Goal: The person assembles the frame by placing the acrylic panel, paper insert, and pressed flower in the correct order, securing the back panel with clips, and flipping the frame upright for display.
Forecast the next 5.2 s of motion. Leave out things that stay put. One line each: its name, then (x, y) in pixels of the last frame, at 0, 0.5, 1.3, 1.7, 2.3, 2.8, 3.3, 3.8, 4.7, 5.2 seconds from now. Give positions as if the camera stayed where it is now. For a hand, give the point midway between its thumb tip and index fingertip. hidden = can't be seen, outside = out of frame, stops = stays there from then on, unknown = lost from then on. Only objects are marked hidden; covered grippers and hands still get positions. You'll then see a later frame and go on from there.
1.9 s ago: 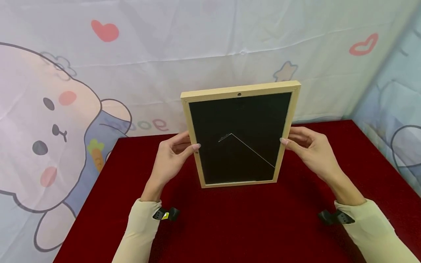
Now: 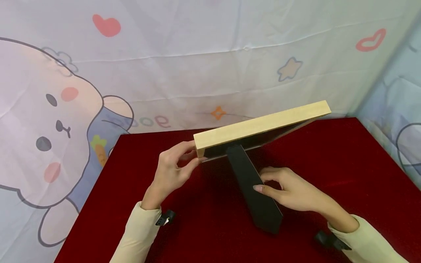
wooden picture frame: (255, 134) (257, 141) (251, 141) (252, 141) (254, 137) (251, 140) (250, 143) stops
left hand: (201, 151) (201, 155) (203, 158) (205, 159) (202, 168) (206, 176) (214, 185) (226, 193) (203, 162) (206, 168)
right hand: (257, 189) (253, 191) (284, 152) (297, 127) (290, 116) (285, 104) (279, 97) (271, 94) (275, 131) (279, 119)

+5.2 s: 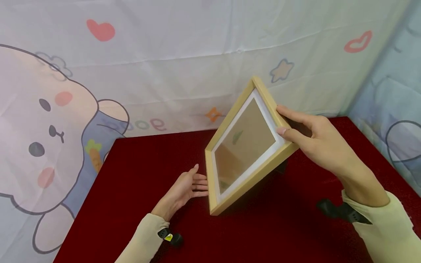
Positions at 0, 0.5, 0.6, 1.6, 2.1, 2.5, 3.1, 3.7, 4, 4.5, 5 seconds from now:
wooden picture frame: (244, 146) (242, 148) (241, 149) (242, 154) (242, 153) (242, 153) (242, 152) (233, 150) (232, 149) (232, 148) (227, 146)
left hand: (202, 169) (208, 181) (209, 183) (201, 179) (200, 138) (204, 138) (198, 146) (192, 157) (192, 156) (191, 150) (187, 151)
right hand: (271, 119) (271, 107) (270, 105) (286, 124) (259, 186) (260, 188) (270, 172) (268, 153) (271, 146) (269, 144) (264, 137)

